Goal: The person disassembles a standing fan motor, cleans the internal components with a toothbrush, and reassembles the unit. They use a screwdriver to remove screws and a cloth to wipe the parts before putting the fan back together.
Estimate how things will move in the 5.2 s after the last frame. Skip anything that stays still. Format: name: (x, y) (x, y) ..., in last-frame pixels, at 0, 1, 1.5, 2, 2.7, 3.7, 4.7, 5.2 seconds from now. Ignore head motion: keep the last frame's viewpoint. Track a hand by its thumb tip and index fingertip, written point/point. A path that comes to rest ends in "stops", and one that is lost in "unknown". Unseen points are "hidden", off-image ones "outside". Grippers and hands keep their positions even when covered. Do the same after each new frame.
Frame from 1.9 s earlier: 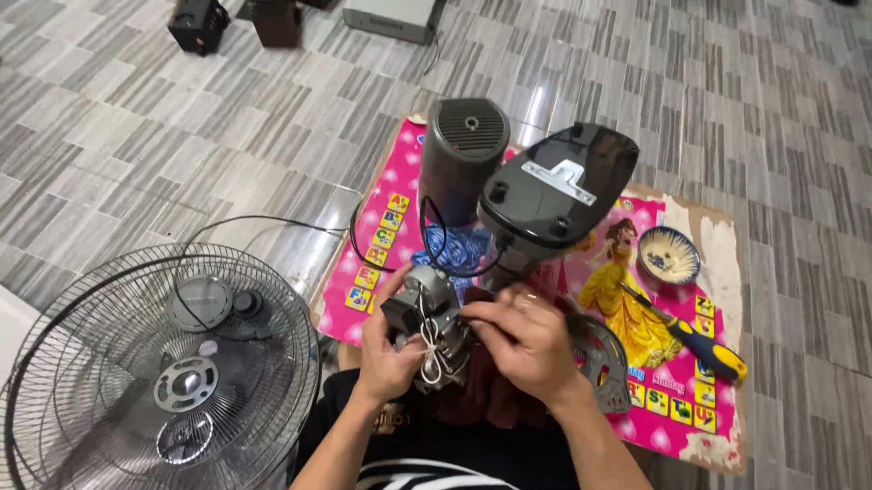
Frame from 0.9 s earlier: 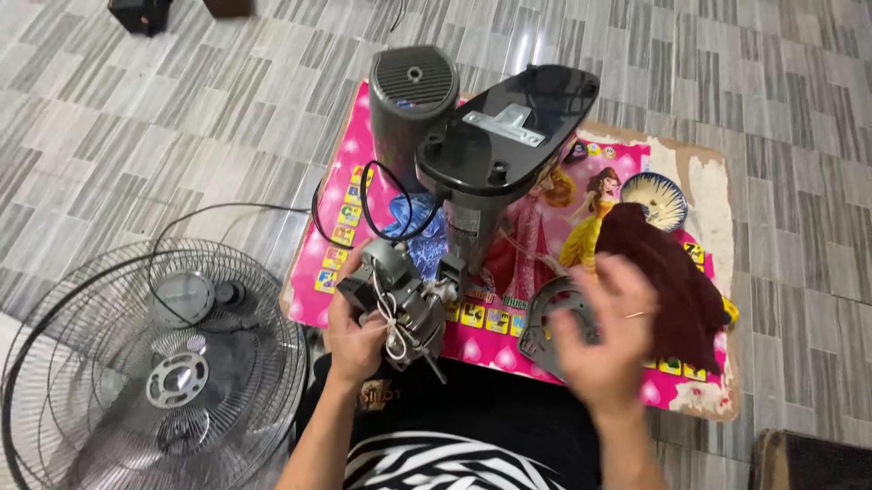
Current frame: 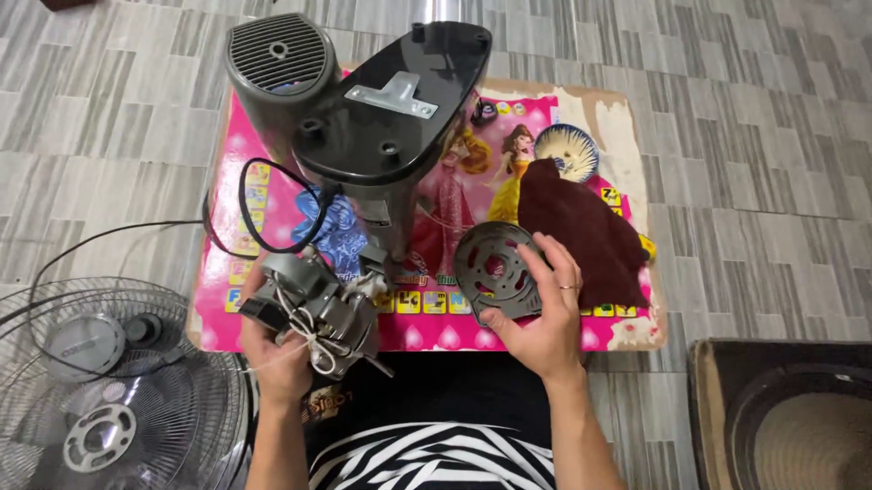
grey fan stand with attached motor: (371, 225) (373, 231) (403, 236) (426, 240) (442, 234) (427, 237) (361, 205) (368, 176)
round grey perforated motor cover: (499, 271) (490, 270) (501, 278) (501, 278) (501, 278) (501, 278) (494, 245) (522, 283)
left hand: (317, 314)/(260, 262) (319, 324)/(262, 264) (381, 384)/(300, 288) (426, 419)/(351, 317) (428, 408)/(383, 320) (442, 409)/(415, 325) (347, 387)/(327, 299) (355, 318)/(332, 262)
right hand: (476, 312)/(519, 246) (462, 321)/(505, 245) (392, 264)/(401, 214) (446, 246)/(393, 219) (483, 253)/(413, 206) (418, 252)/(386, 224) (417, 310)/(433, 273) (475, 323)/(514, 295)

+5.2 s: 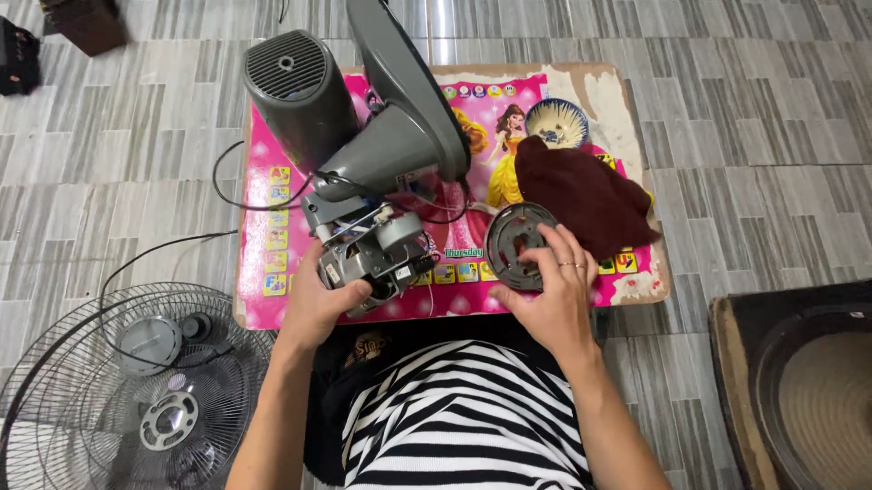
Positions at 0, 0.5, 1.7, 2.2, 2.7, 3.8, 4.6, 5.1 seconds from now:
white toothbrush: (481, 208) (471, 209) (605, 197) (648, 267) (605, 269) (418, 264) (454, 285) (448, 288)
left hand: (372, 289)/(349, 243) (408, 295)/(356, 249) (406, 293)/(350, 256) stops
right hand: (484, 289)/(519, 262) (471, 214)/(481, 204) (614, 227)/(608, 213) (645, 292)/(652, 264) (599, 313)/(607, 285) (442, 319)/(427, 270) (475, 326)/(460, 287) (474, 324)/(456, 287)

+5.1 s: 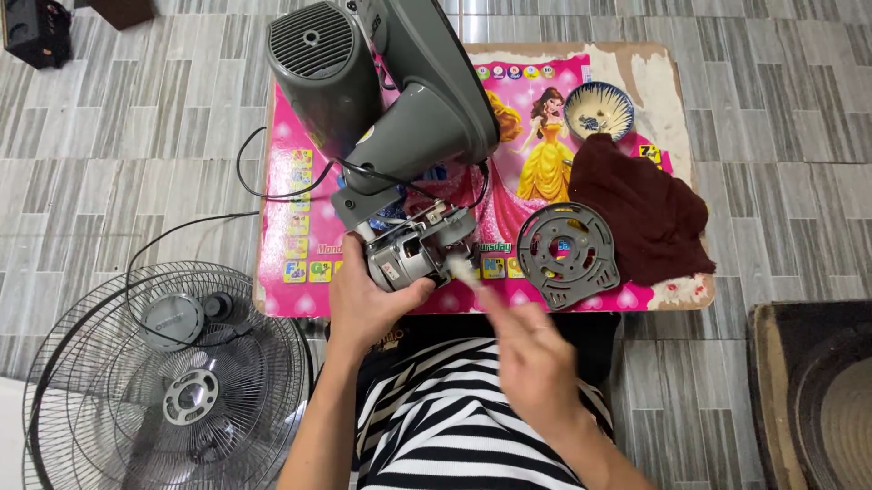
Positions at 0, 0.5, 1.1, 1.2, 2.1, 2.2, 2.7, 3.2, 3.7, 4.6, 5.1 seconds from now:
grey fan stand with attached motor: (398, 147) (395, 145) (393, 145) (399, 143) (428, 111) (417, 112) (413, 114) (423, 105) (424, 102) (427, 111) (467, 127)
white toothbrush: (477, 286) (513, 260) (541, 296) (543, 298) (479, 260) (477, 248) (471, 242) (475, 237) (471, 236) (486, 252) (521, 246)
left hand: (428, 284)/(373, 243) (425, 286)/(371, 243) (440, 295)/(373, 236) (442, 292)/(373, 230) (455, 266)/(388, 229) (448, 259)/(384, 214) (443, 260)/(387, 214) (444, 258)/(388, 199) (444, 258)/(394, 207) (446, 257)/(397, 210) (446, 268)/(403, 208)
right hand: (503, 324)/(486, 286) (526, 306)/(515, 267) (559, 358)/(549, 295) (560, 361)/(552, 299) (490, 283)/(470, 248) (503, 306)/(482, 256) (491, 301)/(482, 243) (494, 293)/(482, 240) (491, 293)/(480, 240) (532, 321)/(504, 261) (555, 302)/(528, 251)

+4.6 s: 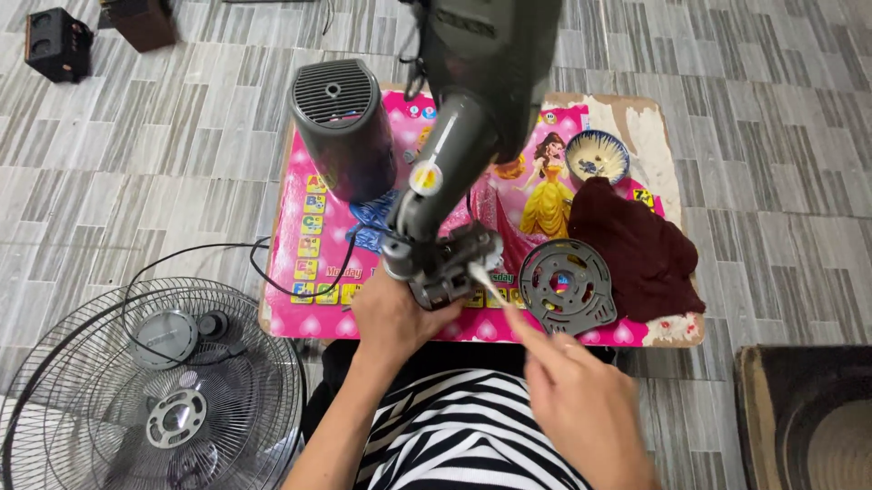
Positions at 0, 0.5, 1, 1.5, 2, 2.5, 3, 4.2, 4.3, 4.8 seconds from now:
grey fan stand with attached motor: (447, 157) (483, 174) (470, 167) (472, 169) (476, 173) (480, 172) (482, 173) (457, 167) (453, 163) (472, 165)
white toothbrush: (496, 293) (529, 288) (525, 283) (509, 264) (499, 258) (505, 253) (477, 282) (478, 283) (493, 289) (476, 326)
left hand: (456, 294)/(412, 247) (455, 305)/(418, 245) (453, 304)/(416, 258) (453, 311)/(412, 263) (454, 314)/(412, 266) (455, 312)/(414, 263) (455, 309)/(418, 255) (464, 303)/(418, 254) (462, 307)/(417, 256) (440, 323)/(421, 255)
right hand: (538, 362)/(514, 303) (561, 345)/(536, 294) (562, 345)/(536, 297) (551, 314)/(529, 281) (548, 280)/(523, 270) (549, 280)/(524, 269) (529, 332)/(503, 302) (523, 348)/(501, 304) (539, 367)/(516, 326) (523, 386)/(503, 350)

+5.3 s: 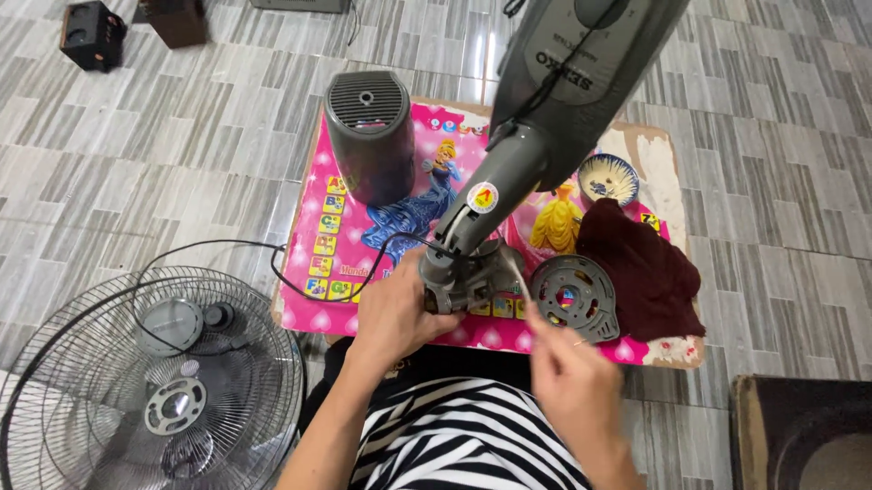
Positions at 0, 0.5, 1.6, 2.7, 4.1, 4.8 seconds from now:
grey fan stand with attached motor: (504, 180) (493, 178) (478, 181) (471, 173) (436, 167) (443, 160)
white toothbrush: (523, 286) (506, 310) (491, 318) (520, 319) (486, 337) (529, 339)
left hand: (453, 321)/(438, 253) (454, 320)/(434, 257) (467, 319)/(434, 256) (464, 316)/(428, 254) (442, 299)/(422, 268) (453, 314)/(426, 267)
right hand: (539, 352)/(521, 315) (528, 351)/(516, 317) (538, 352)/(517, 330) (543, 369)/(538, 341) (499, 379)/(494, 352) (528, 389)/(537, 356)

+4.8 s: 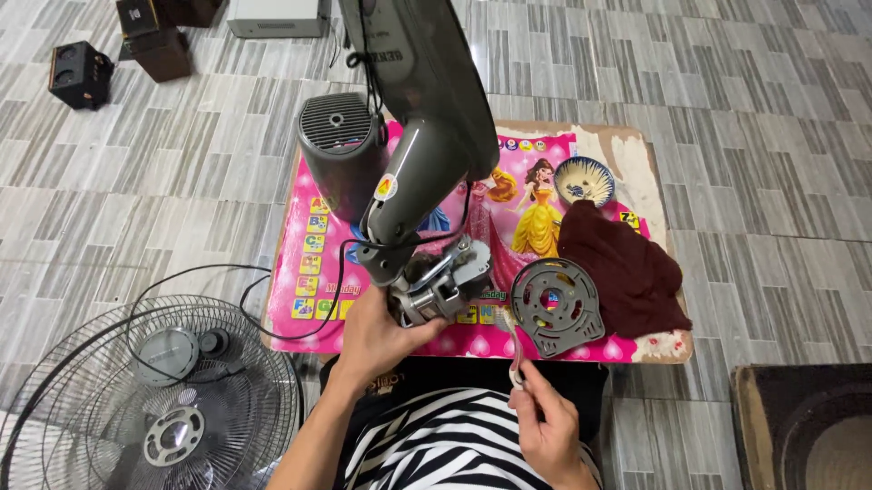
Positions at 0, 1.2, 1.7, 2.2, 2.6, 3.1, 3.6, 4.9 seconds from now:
grey fan stand with attached motor: (416, 177) (437, 203) (423, 203) (426, 198) (426, 196) (432, 198) (430, 201) (425, 203)
white toothbrush: (515, 346) (509, 333) (510, 338) (490, 343) (478, 338) (467, 329) (496, 336) (526, 343)
left hand: (436, 327)/(407, 282) (447, 340)/(390, 280) (454, 332)/(405, 268) (453, 329)/(408, 270) (450, 329)/(409, 271) (446, 335)/(407, 271) (444, 335)/(408, 270) (438, 335)/(407, 268)
right hand: (517, 396)/(523, 362) (519, 384)/(520, 341) (524, 387)/(521, 347) (524, 398)/(505, 356) (512, 390)/(494, 354) (494, 383)/(482, 342) (503, 357)/(479, 329) (556, 402)/(541, 362)

